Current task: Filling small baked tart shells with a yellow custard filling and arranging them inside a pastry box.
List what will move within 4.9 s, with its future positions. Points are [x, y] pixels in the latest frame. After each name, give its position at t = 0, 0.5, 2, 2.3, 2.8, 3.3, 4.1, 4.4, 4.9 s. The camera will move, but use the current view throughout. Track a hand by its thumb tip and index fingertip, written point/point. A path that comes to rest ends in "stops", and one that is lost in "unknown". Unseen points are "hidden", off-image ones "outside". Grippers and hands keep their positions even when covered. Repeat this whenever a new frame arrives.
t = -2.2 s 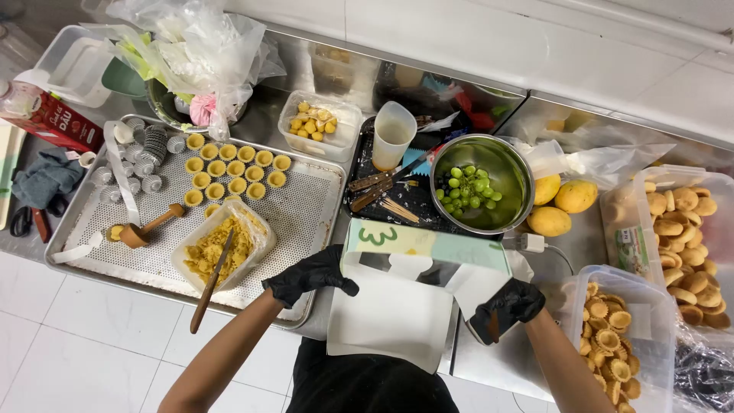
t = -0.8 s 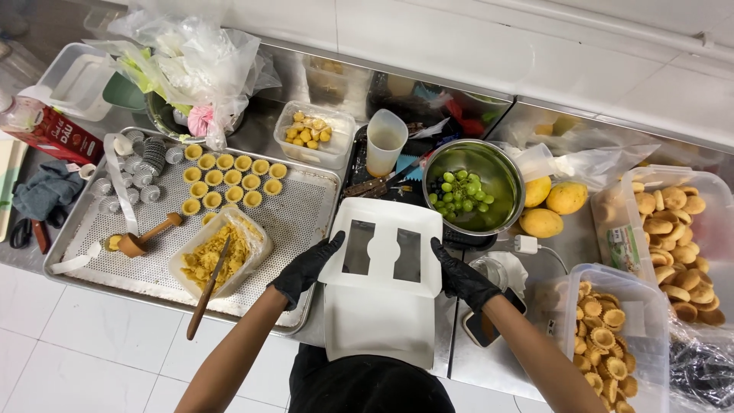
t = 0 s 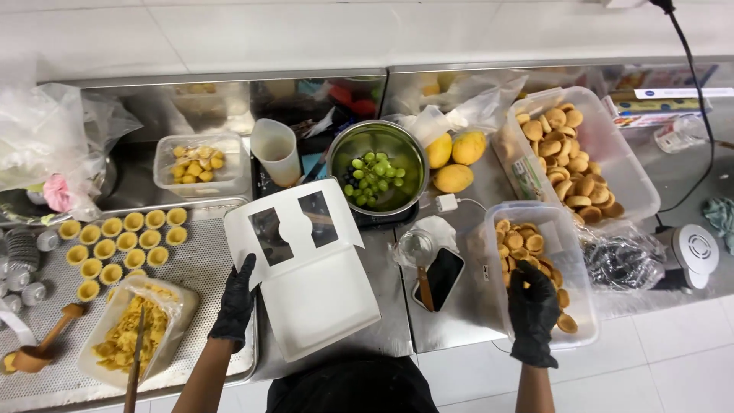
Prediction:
white pastry box with window lid: [304, 266] [331, 260] stops
wooden-handled metal spatula: [422, 273] [422, 273] [423, 286] [422, 279] [431, 293] [438, 316] [425, 316] [430, 316] [421, 314]
small baked tart shell: hidden hidden [385, 306] [400, 300] [395, 287] [395, 281] stops
left hand: [253, 263]/[252, 251] [258, 256]/[254, 239] [377, 317]/[382, 308] [388, 311]/[395, 300] [385, 297]/[391, 289] [391, 287]/[395, 283] [391, 290]/[397, 285] stops
right hand: [511, 274]/[517, 264] [524, 256]/[532, 246] [428, 302]/[425, 289] [447, 300]/[432, 293] [469, 320]/[455, 305] [467, 358]/[463, 336] [455, 359]/[442, 352] [447, 360]/[445, 338] [446, 359]/[436, 346]

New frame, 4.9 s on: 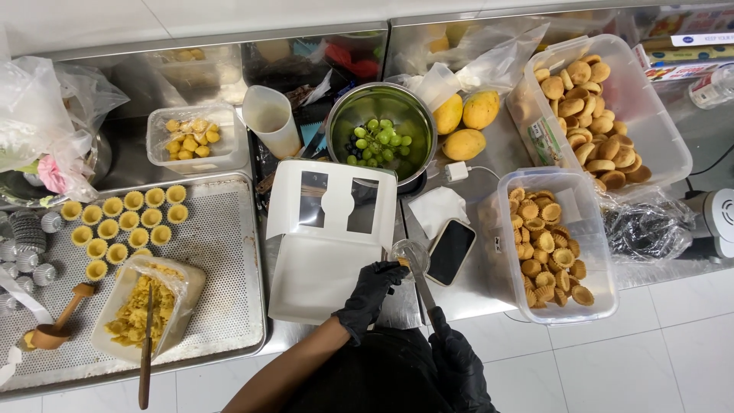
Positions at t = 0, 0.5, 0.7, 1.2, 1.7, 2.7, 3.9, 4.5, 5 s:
wooden-handled metal spatula: [425, 294] [422, 291] [424, 287] [443, 289] [439, 303] [432, 297] [444, 317] [421, 306] [439, 294]
small baked tart shell: [403, 263] [401, 263] [409, 264] [410, 298] [404, 276] [365, 319] hidden hidden [368, 309]
left hand: [400, 270]/[404, 269] [398, 272]/[401, 270] [404, 272]/[407, 269] [397, 309]/[398, 303] [383, 288]/[384, 282] [355, 324]/[354, 318] [464, 297]/[479, 279] [548, 291]/[540, 272] [378, 254]/[384, 250]
right hand: [450, 340]/[440, 326] [446, 331]/[430, 326] [445, 329]/[436, 321] [472, 326]/[458, 311] [467, 331]/[453, 319] [459, 320]/[445, 312] [455, 321]/[443, 313] [435, 326]/[430, 315] [459, 338]/[453, 317]

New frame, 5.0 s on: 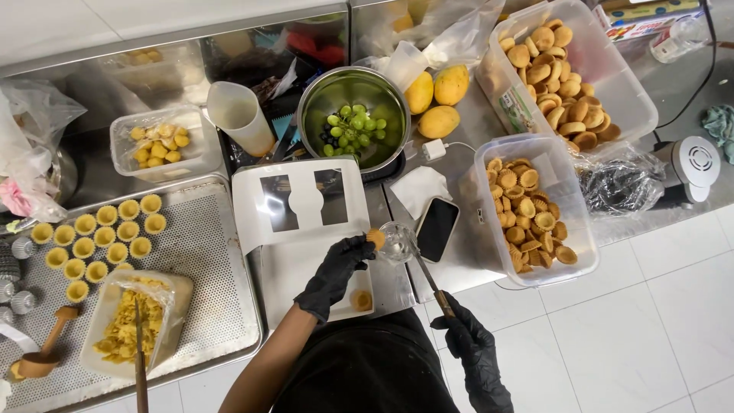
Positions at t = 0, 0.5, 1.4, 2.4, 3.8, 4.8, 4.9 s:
wooden-handled metal spatula: [430, 279] [409, 282] [418, 273] [418, 279] [415, 294] [412, 273] [414, 274]
small baked tart shell: [375, 239] [382, 243] [391, 254] [360, 280] hidden [361, 275] [361, 275]
small baked tart shell: hidden hidden hidden hidden [514, 232] [386, 237] [386, 237]
left hand: [366, 246]/[372, 242] [378, 247]/[383, 246] [383, 266]/[382, 256] [340, 291]/[359, 281] [495, 244]/[501, 236] [379, 245]/[385, 241] [378, 246]/[384, 242]
right hand: [453, 320]/[446, 300] [423, 337]/[424, 318] [436, 311]/[432, 293] [442, 309]/[431, 297] [426, 312]/[420, 301] [429, 330]/[427, 306] [430, 329]/[429, 302]

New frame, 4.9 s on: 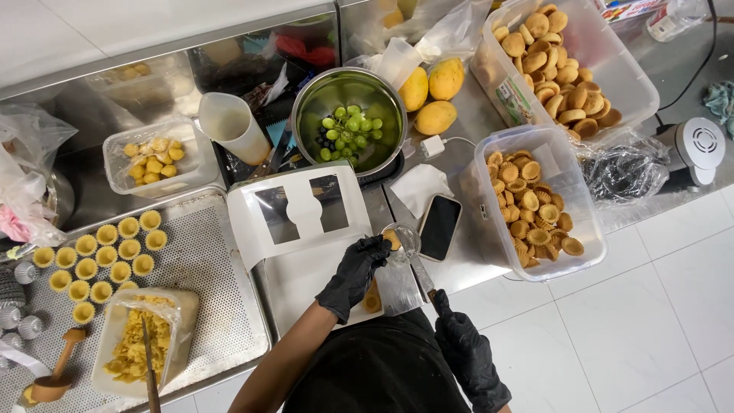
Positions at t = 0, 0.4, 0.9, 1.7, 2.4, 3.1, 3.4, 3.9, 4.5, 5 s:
wooden-handled metal spatula: [422, 275] [429, 271] [428, 274] [419, 279] [424, 292] [420, 276] [414, 271] [430, 261] [415, 270] [418, 271]
small baked tart shell: [391, 240] [403, 249] [356, 262] hidden hidden hidden hidden hidden [358, 259] [358, 259]
small baked tart shell: hidden hidden hidden hidden hidden [393, 224] [389, 224] [399, 239] [351, 246] [355, 240]
left hand: [384, 249]/[389, 244] [389, 263]/[394, 254] [348, 273]/[346, 270] [382, 269]/[395, 247] [537, 205]/[538, 195] [383, 229]/[388, 231] [377, 234]/[382, 231] [386, 247]/[389, 248] [348, 258]/[345, 253] [345, 252]/[353, 242]
right hand: [442, 331]/[439, 303] [443, 323]/[446, 299] [451, 316]/[448, 295] [442, 317]/[435, 299] [446, 326]/[437, 313] [437, 331]/[443, 306] [431, 330]/[433, 310] [439, 319]/[438, 310] [427, 315]/[432, 294] [431, 315]/[435, 295]

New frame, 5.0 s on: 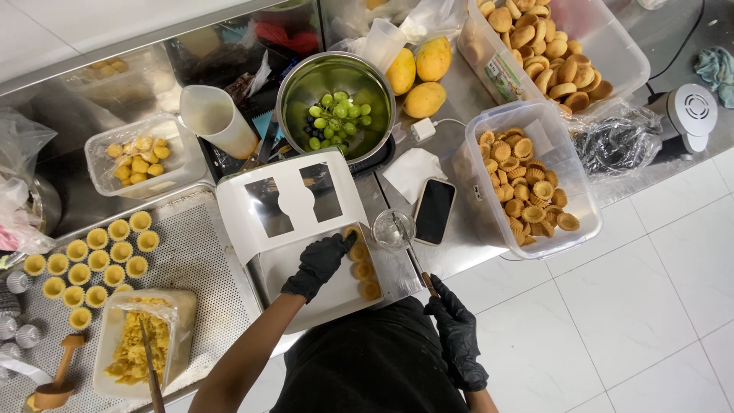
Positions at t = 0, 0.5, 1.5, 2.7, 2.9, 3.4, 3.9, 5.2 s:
wooden-handled metal spatula: [416, 260] [419, 273] [418, 270] [414, 266] [412, 259] [419, 262] [419, 257] [413, 287]
small baked tart shell: hidden hidden hidden [378, 222] [380, 227] [396, 246] [334, 245] [329, 237]
left hand: [342, 246]/[349, 236] [432, 228]/[446, 203] [533, 147]/[528, 139] [366, 232]/[373, 225] [367, 236]/[373, 230] [384, 266]/[386, 254] [327, 264]/[332, 250] [544, 189]/[536, 182]
right hand: [432, 304]/[435, 284] [434, 301]/[429, 284] [443, 308]/[437, 297] [435, 325]/[435, 309] [435, 320]/[434, 292] [435, 309]/[437, 288] [436, 305]/[440, 282] [426, 314]/[423, 297]

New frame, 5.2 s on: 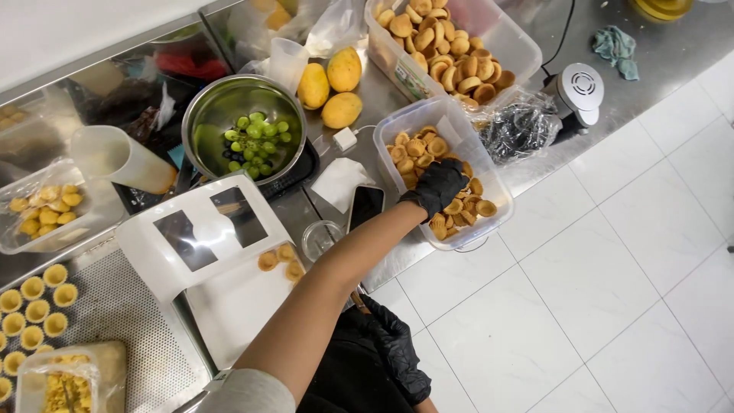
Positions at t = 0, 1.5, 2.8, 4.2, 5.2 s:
wooden-handled metal spatula: [356, 296] [348, 274] [347, 260] [352, 281] [353, 274]
small baked tart shell: hidden [316, 237] [269, 288] hidden hidden
left hand: [466, 179]/[459, 173] [305, 248]/[313, 240] [269, 307]/[271, 299] [430, 192]/[435, 186] [379, 185]/[391, 172]
right hand: [371, 320]/[367, 304] [375, 326]/[376, 302] [367, 305]/[369, 279] [371, 307]/[366, 298] [378, 304]/[370, 295]

